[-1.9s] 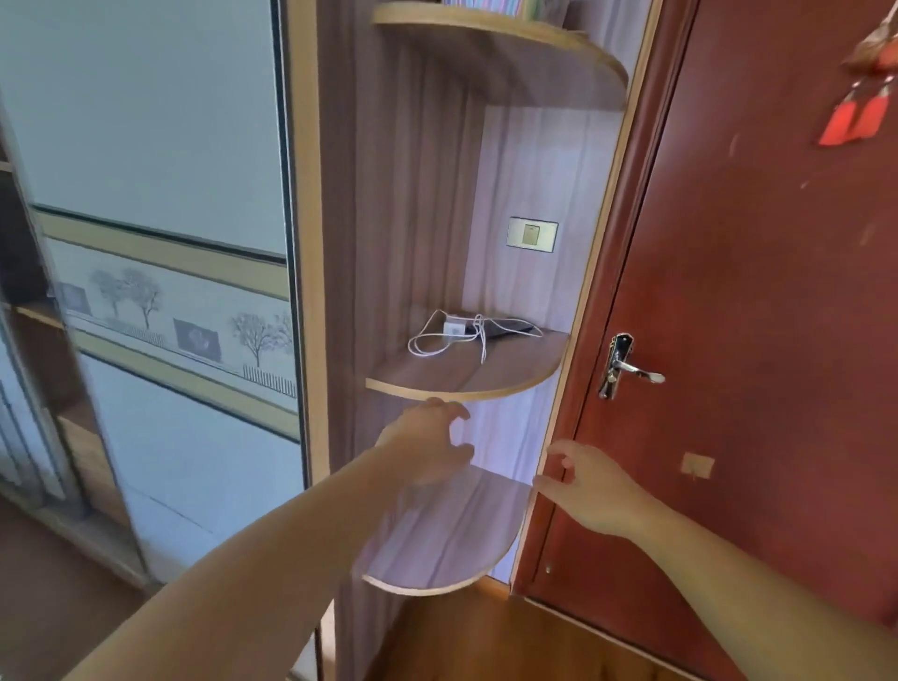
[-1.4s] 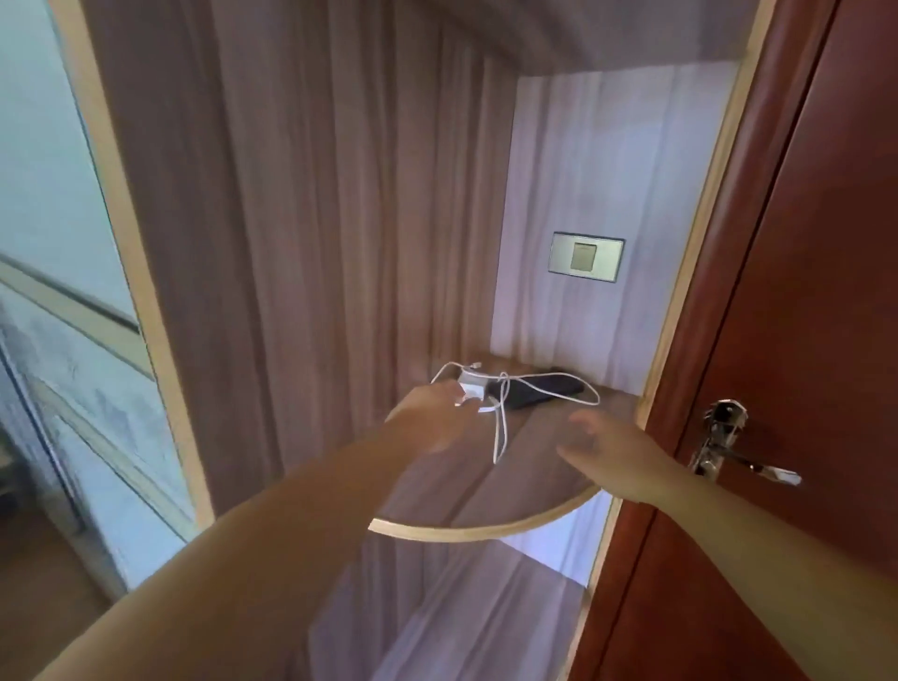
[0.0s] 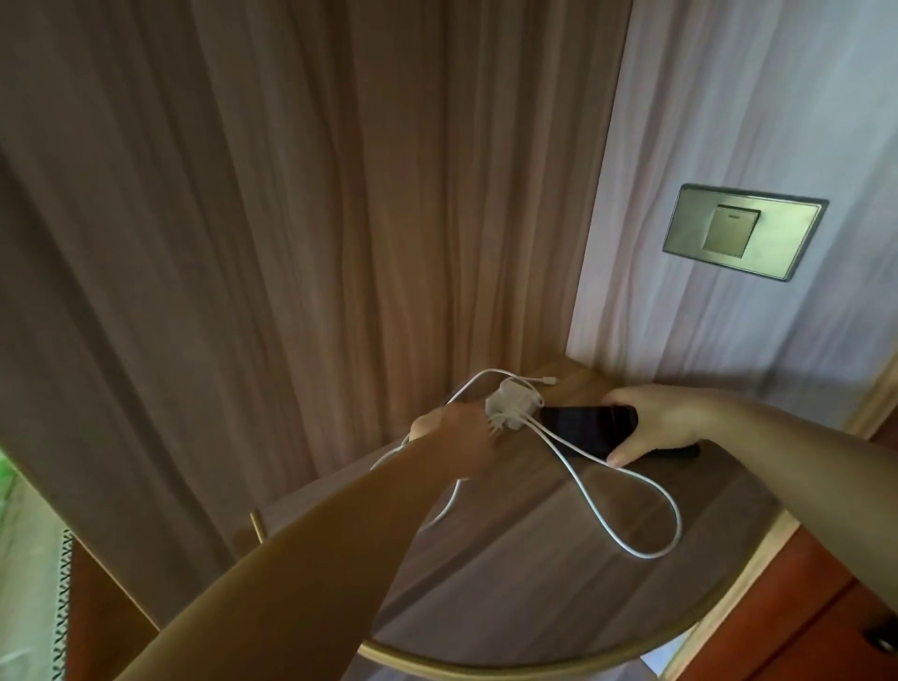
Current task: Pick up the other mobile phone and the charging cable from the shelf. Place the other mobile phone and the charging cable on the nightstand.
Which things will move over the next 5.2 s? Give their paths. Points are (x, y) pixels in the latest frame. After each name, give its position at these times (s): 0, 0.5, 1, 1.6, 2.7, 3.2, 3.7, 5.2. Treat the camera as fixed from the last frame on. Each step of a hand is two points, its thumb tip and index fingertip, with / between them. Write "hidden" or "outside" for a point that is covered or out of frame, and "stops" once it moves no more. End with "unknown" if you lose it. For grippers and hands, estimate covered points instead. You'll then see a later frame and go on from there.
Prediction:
white charger with cable: (511, 406) (514, 399) (504, 397) (110, 535) hidden hidden hidden hidden
black-cased phone with purplish screen: (612, 431) (636, 444) (653, 420) (618, 515) hidden hidden hidden hidden
left hand: (478, 434)/(477, 429) (490, 408)/(472, 429) (481, 356)/(487, 394) outside unknown
right hand: (607, 465)/(598, 407) (625, 474)/(635, 446) (618, 432)/(628, 432) (546, 581)/(589, 554) unknown

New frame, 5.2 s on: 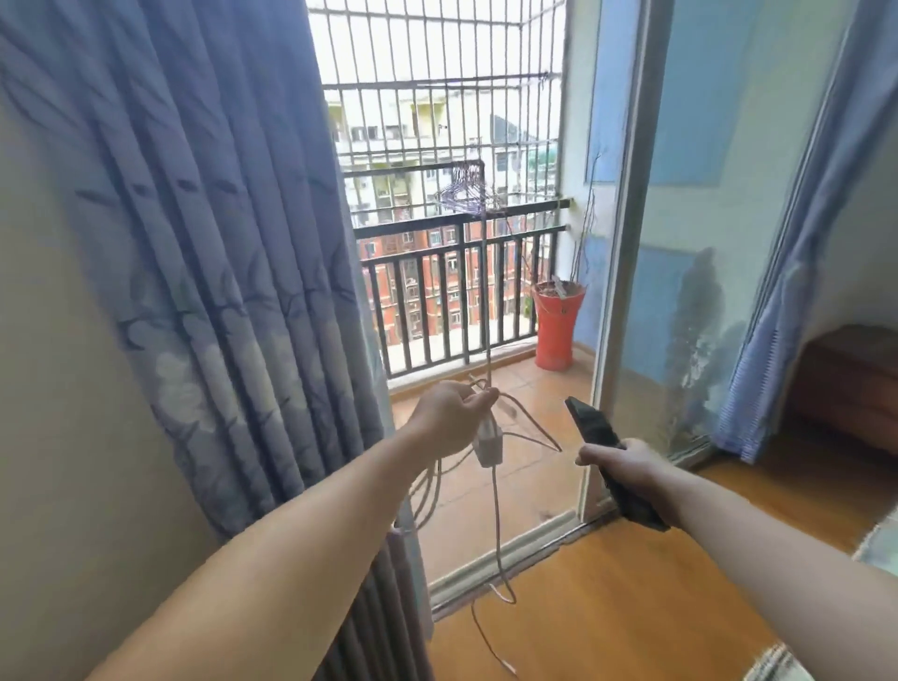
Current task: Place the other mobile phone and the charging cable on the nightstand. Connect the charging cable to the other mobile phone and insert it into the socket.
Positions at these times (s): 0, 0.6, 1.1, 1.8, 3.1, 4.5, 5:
white charger with cable: (487, 442) (620, 315) (747, 280) (865, 235) (878, 259) (860, 301) (873, 282)
black-cased phone with purplish screen: (615, 462) (730, 377) (847, 358) outside (890, 314) (851, 352) (847, 354)
left hand: (498, 385)/(484, 417) (634, 288)/(612, 302) (757, 255)/(742, 273) (874, 216)/(862, 227) (878, 253)/(876, 257) (859, 296)/(858, 305) (873, 277)/(872, 285)
right hand: (573, 460)/(594, 464) (683, 347)/(731, 357) (804, 327)/(829, 348) outside (878, 293)/outside (842, 340)/(873, 344) (874, 300)/(858, 301)

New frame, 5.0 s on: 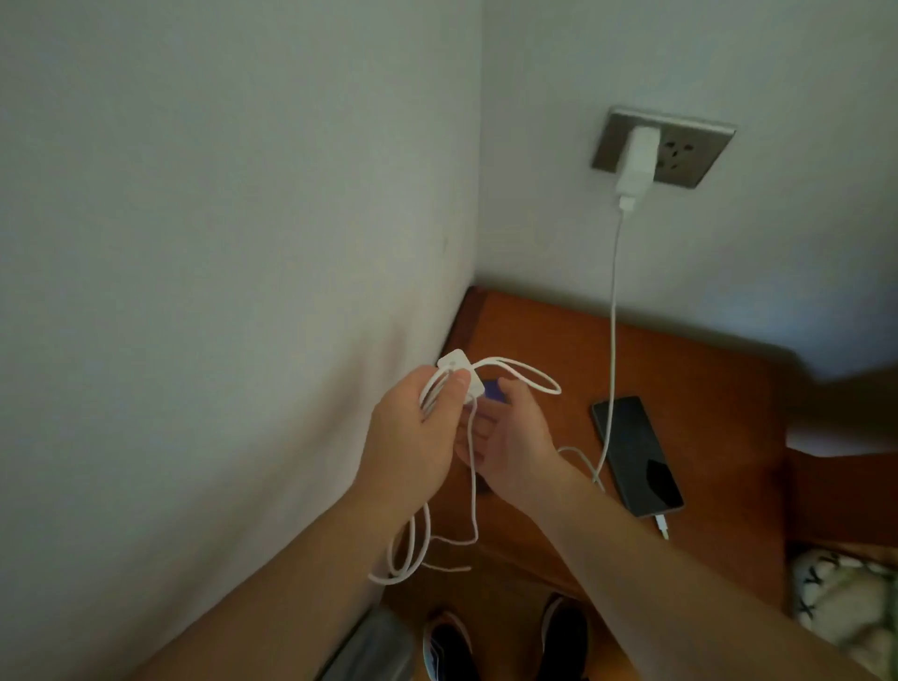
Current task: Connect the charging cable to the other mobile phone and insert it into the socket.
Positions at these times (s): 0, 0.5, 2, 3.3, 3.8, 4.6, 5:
white charger with cable: (464, 379) (580, 298) (742, 183) (685, 165) (681, 165) (684, 154) (680, 163)
left hand: (457, 367)/(463, 373) (514, 261)/(516, 321) (544, 261)/(525, 228) (693, 175)/(687, 198) (688, 182)/(703, 210) (688, 169)/(722, 202) (692, 173)/(714, 210)
right hand: (489, 382)/(447, 398) (559, 292)/(547, 294) (796, 139)/(724, 157) (686, 156)/(663, 184) (681, 153)/(660, 188) (676, 141)/(664, 181) (676, 148)/(653, 192)

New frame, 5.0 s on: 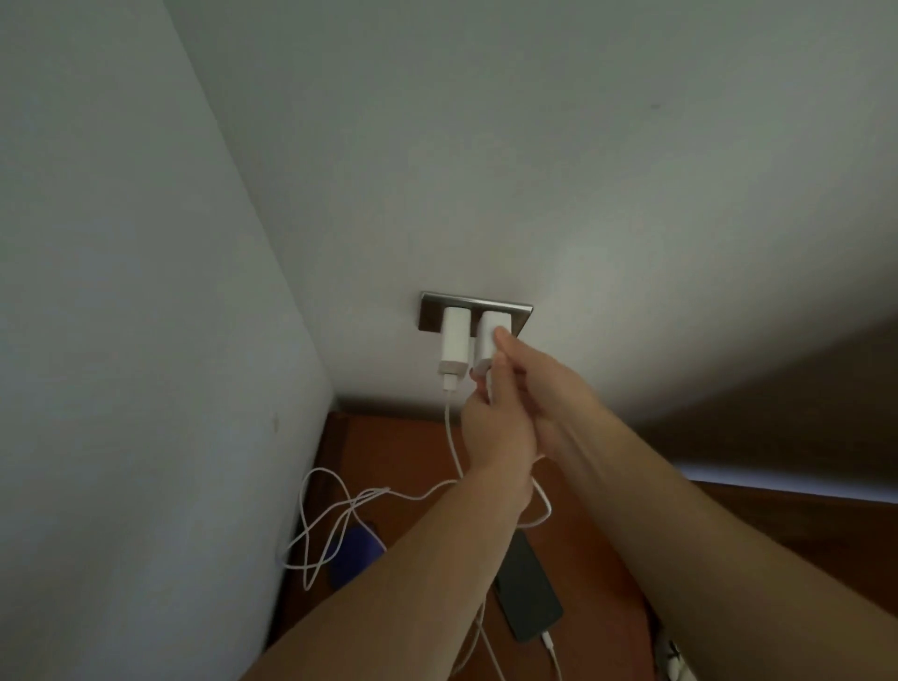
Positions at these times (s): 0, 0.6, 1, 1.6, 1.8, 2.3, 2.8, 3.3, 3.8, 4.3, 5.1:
white charger with cable: (492, 338) (492, 332) (492, 338) (493, 338) (492, 337) (492, 336) (493, 339) (494, 335) (495, 329) (498, 321) (496, 319)
left hand: (503, 354)/(530, 376) (502, 344)/(532, 371) (497, 354)/(529, 376) (512, 362)/(532, 391) (488, 376)/(469, 405) (502, 352)/(491, 363) (500, 363)/(490, 328) (498, 355)/(495, 328) (488, 348)/(490, 330) (494, 338)/(492, 328) (493, 340)/(493, 317)
right hand: (485, 329)/(475, 362) (487, 323)/(480, 353) (481, 333)/(473, 362) (486, 332)/(473, 361) (488, 328)/(479, 349) (484, 327)/(480, 345) (496, 331)/(471, 353) (501, 324)/(468, 355) (498, 320)/(469, 354) (497, 304)/(477, 348) (492, 303)/(475, 347)

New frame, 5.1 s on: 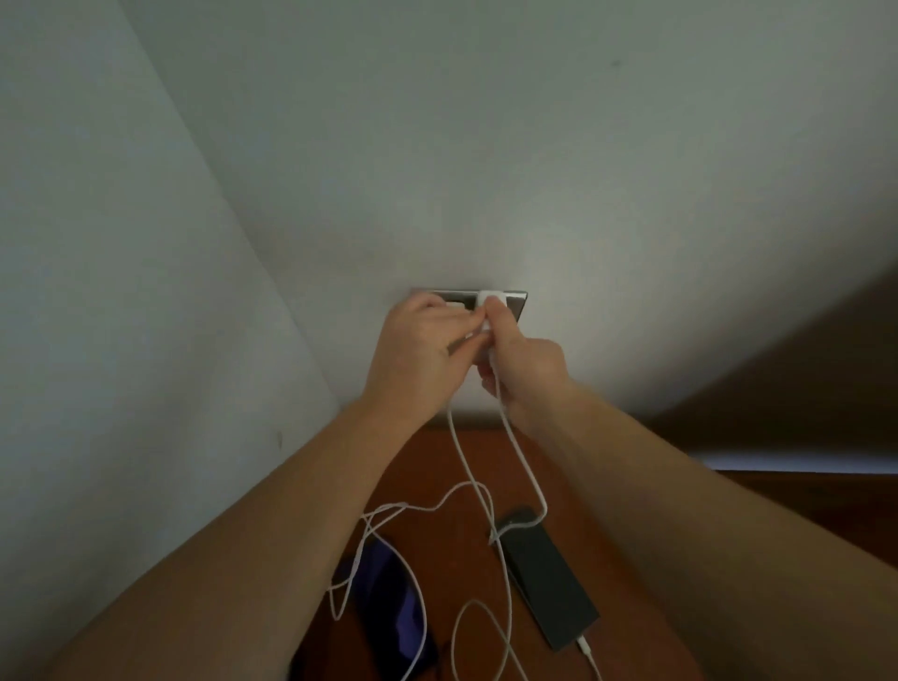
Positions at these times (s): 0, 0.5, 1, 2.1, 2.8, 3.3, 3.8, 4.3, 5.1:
white charger with cable: (490, 309) (488, 318) (413, 566) (384, 667) (445, 596) (432, 602) (423, 610) (431, 618) (435, 598)
black-cased phone with purplish screen: (391, 608) (391, 608) (391, 608) (391, 608) (392, 618) outside outside outside outside
left hand: (488, 329)/(485, 307) (491, 315)/(473, 287) (356, 571)/(362, 557) outside (386, 661)/(436, 611) outside/(391, 655) outside/(388, 677) outside outside
right hand: (483, 294)/(472, 341) (511, 304)/(506, 359) (419, 547)/(408, 517) outside outside outside outside outside outside

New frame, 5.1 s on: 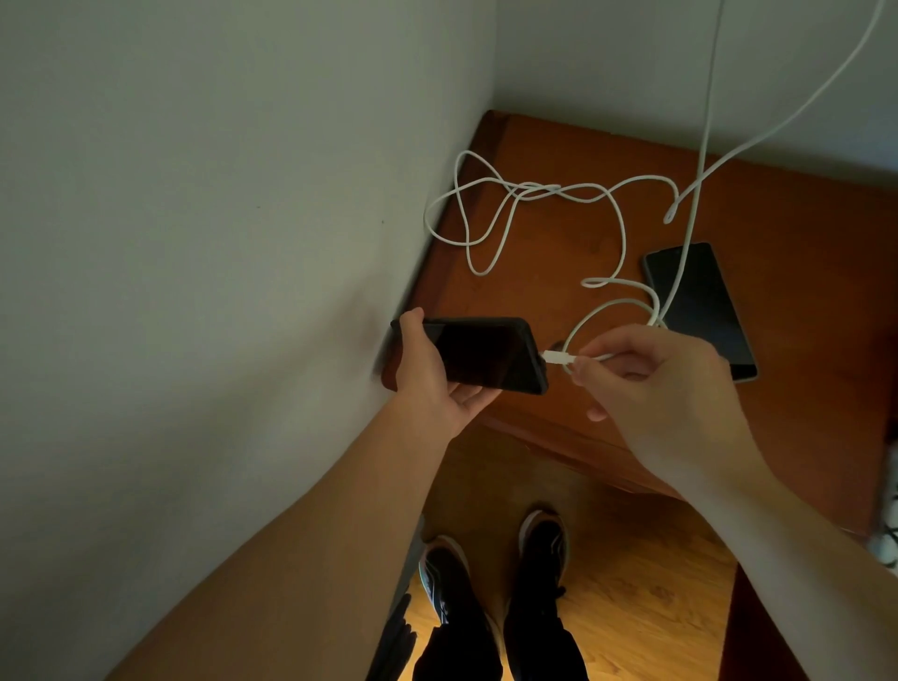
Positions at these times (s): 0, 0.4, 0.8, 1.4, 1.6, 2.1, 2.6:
white charger with cable: (608, 197) (611, 195) (612, 194) (612, 195) (611, 195) (616, 189) (640, 179)
left hand: (432, 308)/(458, 341) (434, 310)/(456, 341) (434, 310)/(451, 341) (431, 311)/(458, 336) (436, 313)/(463, 341) (427, 321)/(444, 350) (461, 355)/(448, 363)
right hand: (575, 356)/(573, 354) (573, 360)/(570, 360) (572, 357)/(560, 351) (559, 335)/(556, 333) (560, 338)/(549, 335) (579, 389)/(578, 345) (598, 442)/(586, 408)

